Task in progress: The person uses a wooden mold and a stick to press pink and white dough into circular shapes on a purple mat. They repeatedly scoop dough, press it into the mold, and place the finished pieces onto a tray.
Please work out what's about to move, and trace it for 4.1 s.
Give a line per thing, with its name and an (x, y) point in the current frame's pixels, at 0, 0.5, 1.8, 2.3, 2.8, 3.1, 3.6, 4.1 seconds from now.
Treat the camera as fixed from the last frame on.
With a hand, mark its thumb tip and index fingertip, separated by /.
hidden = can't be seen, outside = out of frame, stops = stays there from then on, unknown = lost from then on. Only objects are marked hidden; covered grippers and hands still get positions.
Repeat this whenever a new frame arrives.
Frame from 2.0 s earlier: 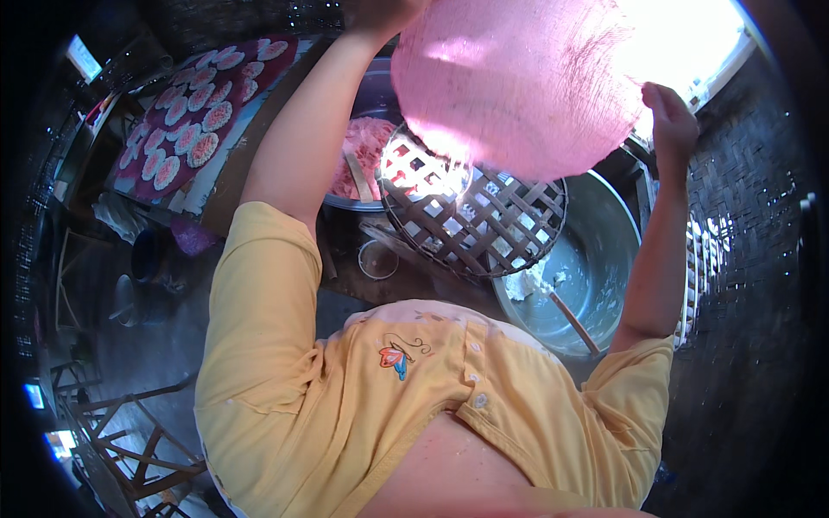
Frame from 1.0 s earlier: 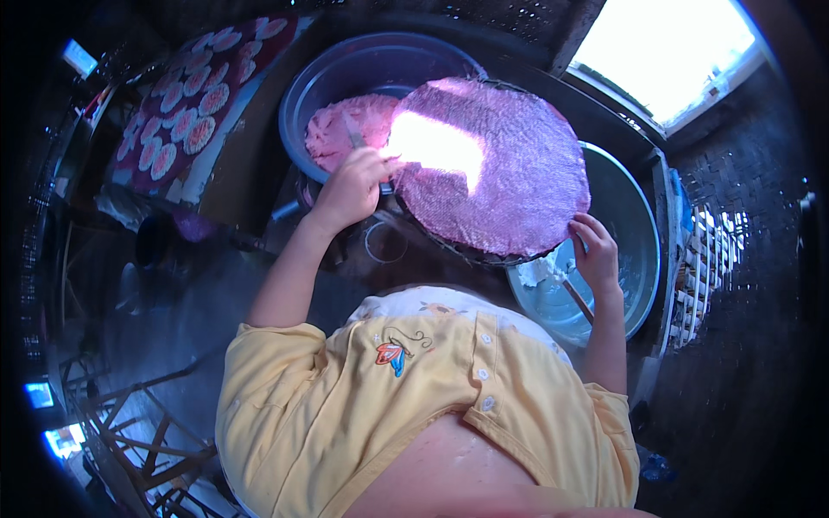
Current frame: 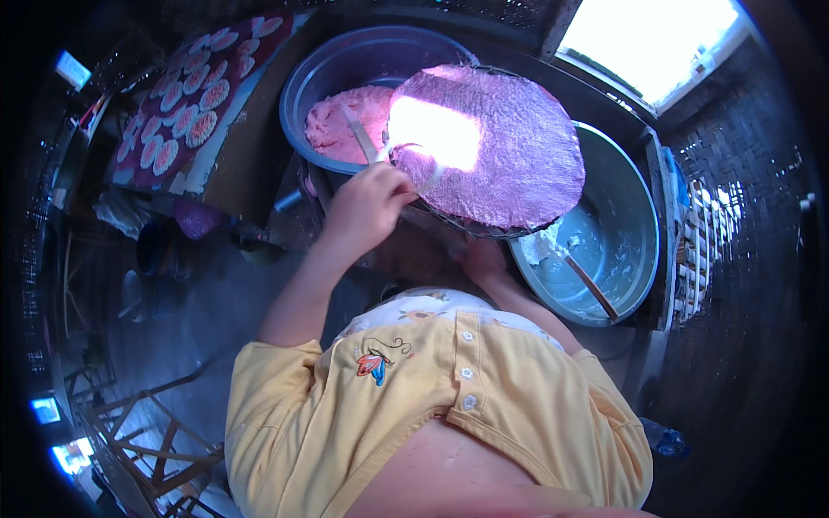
thin white ring mold: (413, 168) (454, 177) stops
wooden press handle with metal barrel: (434, 246) (431, 265) (570, 183) (543, 170) (429, 70) (218, 115) (145, 176) (138, 231)
wooden press handle with white plunger: hidden (456, 276) (594, 187) (704, 262) (649, 168) (492, 83) (316, 88) (298, 143)
wooden-handled dough spatula: (580, 275) (580, 275) (580, 275) (580, 275) (580, 275) (572, 270) (579, 206) (549, 228)
left hand: (409, 197)/(403, 193) (432, 179)/(435, 162) (556, 186)/(545, 167) (529, 196)/(537, 161) (533, 119)/(560, 86) (225, 98)/(265, 68) (148, 150)/(179, 122) (141, 195)/(164, 163)
right hand: (455, 255)/(465, 221) (493, 320)/(499, 282) (606, 164)/(604, 145) (712, 232)/(744, 197) (663, 241)/(668, 210) (563, 282)/(568, 278) (576, 214)/(572, 209) (550, 241)/(542, 236)

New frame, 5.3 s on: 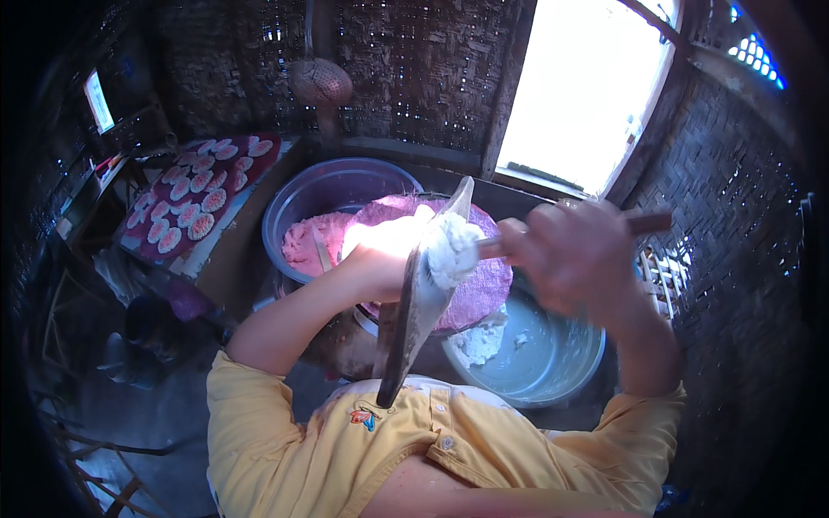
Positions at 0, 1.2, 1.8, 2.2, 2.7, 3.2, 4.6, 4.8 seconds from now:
wooden press handle with metal barrel: (421, 285) (382, 235) (402, 253) (413, 249) (465, 229) (485, 228) (358, 171) (361, 177)
wooden press handle with white plunger: (389, 324) (388, 295) (397, 315) (412, 313) (484, 298) (503, 294) (377, 310) (372, 315)
wooden-handled dough spatula: (505, 242) (542, 204) (532, 226) (538, 256) (519, 255) (558, 266) (492, 283) (476, 292)
left hand: (449, 283)/(456, 247) (408, 226)/(416, 204) (423, 255)/(424, 220) (433, 245)/(434, 220) (443, 197)/(462, 198) (489, 227)/(484, 199) (361, 190)/(374, 202) (357, 202)/(368, 215)
right hand: (522, 255)/(519, 234) (550, 230)/(562, 208) (548, 234)/(556, 221) (472, 247)/(476, 239) (526, 273)/(531, 256) (556, 277)/(568, 263) (517, 304)/(510, 294) (487, 304)/(481, 294)

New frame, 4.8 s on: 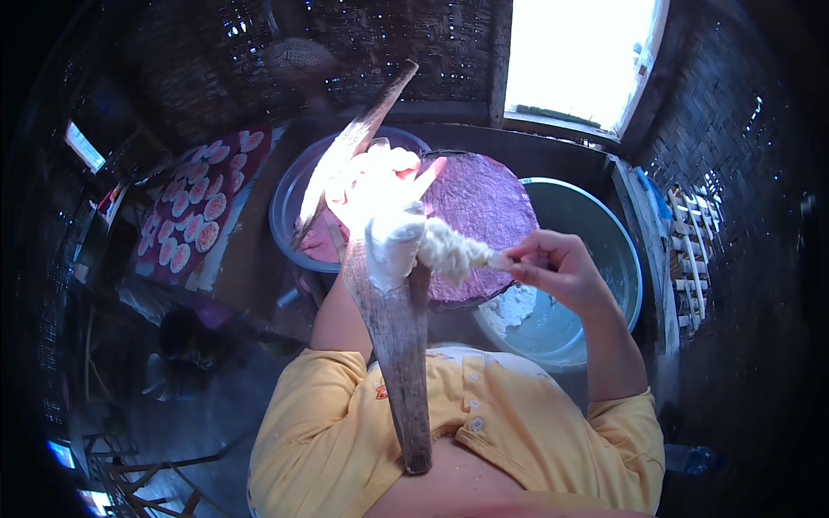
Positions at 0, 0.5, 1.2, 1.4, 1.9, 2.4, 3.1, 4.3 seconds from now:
wooden press handle with metal barrel: (350, 149) (359, 151) (225, 205) (193, 218) (180, 236) (197, 233) (175, 241) (339, 201)
wooden press handle with white plunger: (389, 298) (389, 286) (241, 307) (215, 318) (212, 346) (245, 344) (236, 344) (424, 158)
wooden-handled dough spatula: (499, 262) (515, 267) (609, 288) (601, 289) (580, 290) (551, 305) (559, 323) (559, 323)
left hand: (351, 178)/(366, 190) (349, 182)/(357, 196) (226, 229)/(229, 241) (198, 251)/(201, 255) (181, 283)/(190, 277) (204, 268)/(201, 276) (182, 274)/(180, 285) (367, 223)/(357, 194)
right hand: (514, 268)/(506, 256) (523, 284)/(517, 273) (605, 290)/(612, 289) (598, 294)/(603, 294) (576, 299)/(578, 296) (553, 320)/(557, 309) (524, 274)/(540, 252) (410, 235)/(421, 158)

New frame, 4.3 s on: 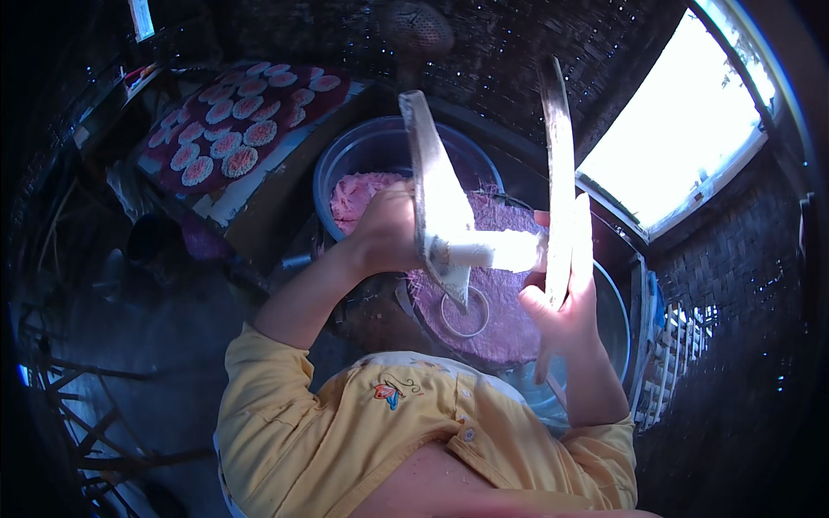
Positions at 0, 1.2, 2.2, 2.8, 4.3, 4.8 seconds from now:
thin white ring mold: (464, 311) (464, 311) (464, 311) (464, 311) (479, 295) (453, 266)
wooden press handle with metal barrel: (438, 214) (542, 326) (479, 280) (482, 302) (306, 253) (314, 250)
wooden press handle with white plunger: (557, 227) (618, 291) (518, 264) (513, 287) (250, 250) (263, 249)
left hand: (455, 249)/(462, 217) (542, 236)/(576, 99) (410, 155)/(435, 172) (412, 182)/(434, 207) (333, 236)/(322, 231) (347, 241)/(333, 235)
right hand: (516, 291)/(548, 221) (644, 348)/(546, 362) (556, 312)/(522, 302) (551, 338)/(526, 338) (504, 297)/(509, 301) (478, 267)/(484, 271)

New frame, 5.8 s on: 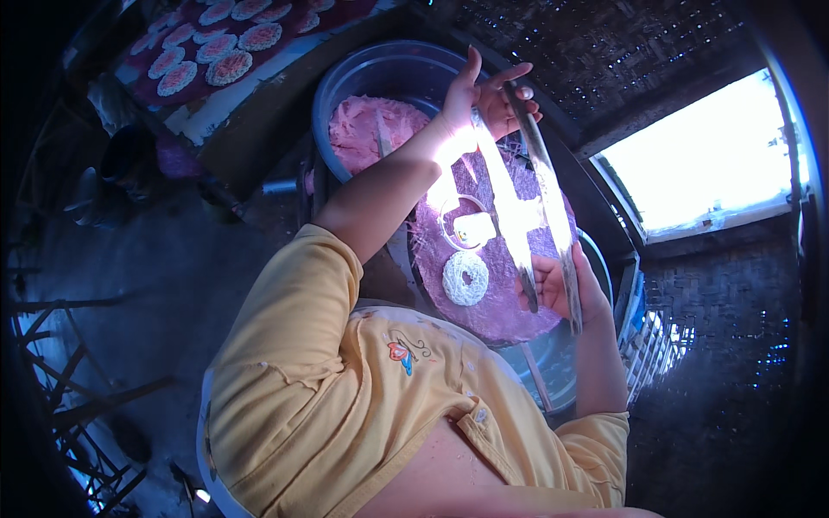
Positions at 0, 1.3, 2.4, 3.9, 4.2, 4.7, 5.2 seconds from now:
thin white ring mold: (464, 221) (464, 221) (464, 225) (474, 177) stops
wooden press handle with metal barrel: (508, 214) (480, 215) (348, 212) (504, 163) (509, 173) (495, 163) (506, 160)
wooden press handle with white plunger: (551, 207) (500, 205) (302, 162) (531, 161) (528, 164) (506, 147) (522, 149)
left hand: (464, 48)/(530, 65) (417, 60)/(467, 73) (373, 161)/(366, 123) (467, 21)/(518, 38) (460, 54)/(499, 66) (441, 33)/(481, 48) (473, 41)/(508, 58)
right hand: (578, 239)/(515, 265) (522, 245)/(514, 269) (491, 228)/(497, 230) (550, 183)/(514, 201) (559, 182)/(537, 211) (531, 165)/(513, 191) (545, 175)/(525, 195)

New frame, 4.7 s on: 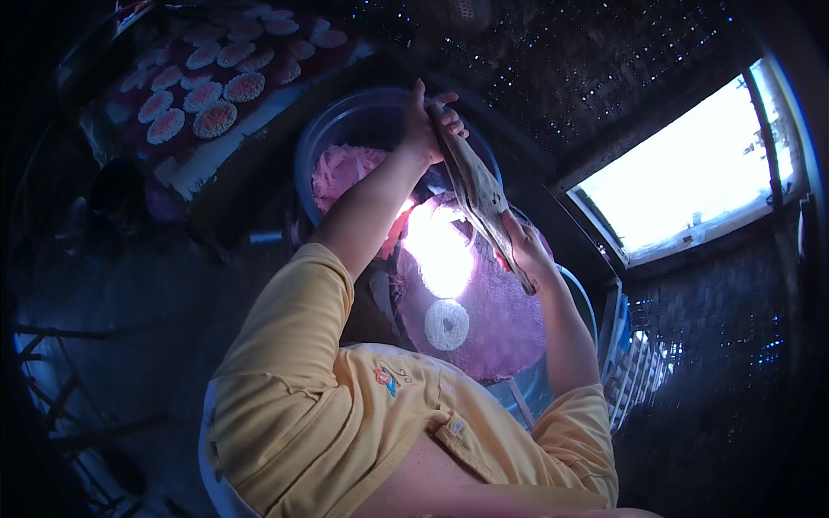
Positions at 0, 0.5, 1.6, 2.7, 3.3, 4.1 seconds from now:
thin white ring mold: (449, 229) (449, 229) (453, 228) hidden (476, 238) (476, 238)
wooden press handle with metal barrel: (471, 211) (482, 207) (529, 206) (509, 311) (345, 297) (127, 358)
wooden press handle with white plunger: (482, 194) (498, 195) (549, 204) (639, 435) (504, 292) (286, 228)
wooden-handled dough spatula: (521, 401) (521, 401) (521, 401) (521, 401) (521, 401) (523, 361)
left hand: (417, 82)/(455, 96) (447, 89)/(482, 103) (437, 221)/(442, 192) (494, 333)/(524, 311) (357, 285)/(374, 215) (89, 325)/(105, 256)
right hand: (506, 211)/(490, 236) (520, 219)/(503, 238) (568, 233)/(532, 252) (671, 408)/(703, 382) (562, 352)/(568, 345) (526, 367)/(514, 361)

